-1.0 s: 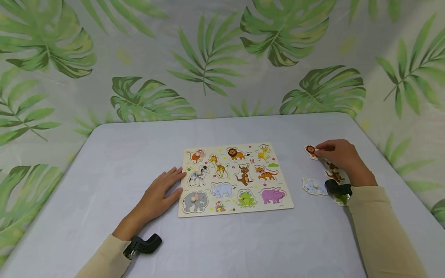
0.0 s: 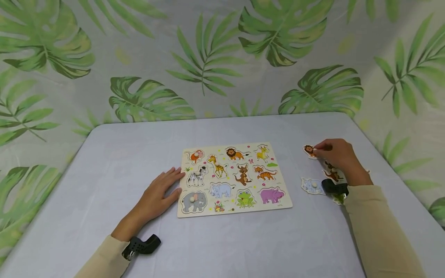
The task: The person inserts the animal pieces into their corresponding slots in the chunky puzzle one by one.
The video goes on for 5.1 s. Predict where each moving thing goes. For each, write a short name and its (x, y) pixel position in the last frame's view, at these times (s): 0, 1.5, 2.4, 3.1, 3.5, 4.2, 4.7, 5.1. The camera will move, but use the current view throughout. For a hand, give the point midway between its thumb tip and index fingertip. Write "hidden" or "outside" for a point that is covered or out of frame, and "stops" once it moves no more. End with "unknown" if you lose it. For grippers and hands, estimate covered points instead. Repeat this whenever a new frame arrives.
lion puzzle piece: (311, 152) (307, 147) (303, 146) (298, 145) (296, 145) (291, 144) (288, 144) (284, 144)
right hand: (315, 150) (311, 145) (306, 144) (301, 143) (299, 144) (295, 144) (293, 144) (289, 145)

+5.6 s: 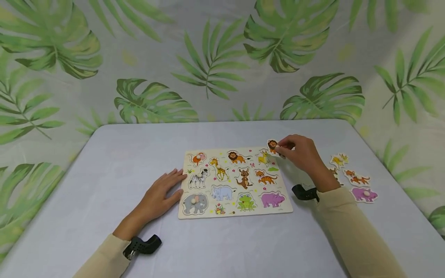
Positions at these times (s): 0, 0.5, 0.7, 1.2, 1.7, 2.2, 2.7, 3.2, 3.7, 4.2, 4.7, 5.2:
lion puzzle piece: (275, 148) (264, 144) (259, 143) (249, 141) (245, 137) (243, 141) (239, 144) (239, 147) (238, 149) (236, 152) stops
right hand: (279, 148) (269, 145) (264, 143) (253, 141) (250, 137) (247, 141) (244, 144) (244, 147) (243, 149) (241, 151) (240, 153) (240, 155)

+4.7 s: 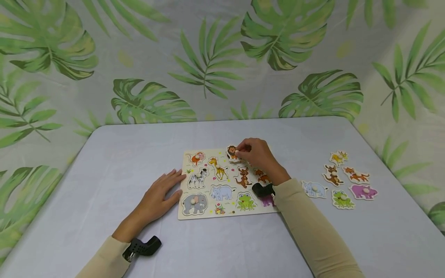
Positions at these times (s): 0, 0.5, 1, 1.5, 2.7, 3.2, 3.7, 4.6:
right hand: (239, 152) (239, 154) (239, 155) (238, 155) (238, 155) (239, 154) (242, 151) (251, 147)

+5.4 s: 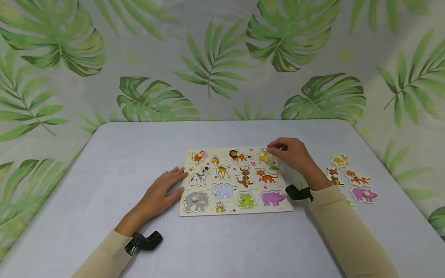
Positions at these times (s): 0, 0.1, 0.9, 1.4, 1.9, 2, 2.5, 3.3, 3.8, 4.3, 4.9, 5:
right hand: (269, 149) (271, 150) (288, 147) (302, 143) (314, 142) (316, 142) (323, 144) (333, 147) (336, 150) (338, 152) (341, 155) (341, 155)

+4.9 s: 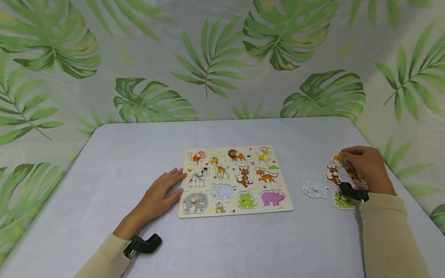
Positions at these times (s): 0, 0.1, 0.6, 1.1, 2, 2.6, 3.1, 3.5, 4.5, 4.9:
yellow antelope puzzle piece: (339, 158) (339, 158) (338, 158) (338, 158) (338, 158) (338, 155) (336, 152) (332, 150) (321, 147) (313, 146)
right hand: (341, 152) (341, 153) (340, 155) (340, 156) (342, 156) (341, 154) (339, 151) (334, 149) (323, 144) (316, 144)

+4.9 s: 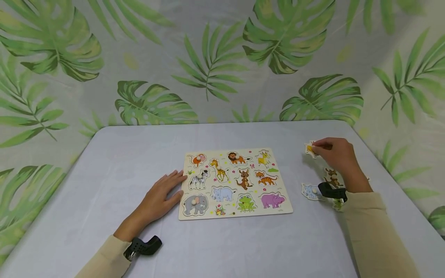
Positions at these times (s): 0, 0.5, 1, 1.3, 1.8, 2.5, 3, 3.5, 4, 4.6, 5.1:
yellow antelope puzzle piece: (312, 149) (307, 149) (303, 150) (300, 149) (294, 151) (285, 150) (279, 148) (272, 146) (272, 148) (267, 153) (265, 155)
right hand: (314, 146) (309, 147) (305, 148) (302, 148) (296, 149) (288, 149) (282, 146) (275, 144) (275, 146) (271, 151) (266, 153)

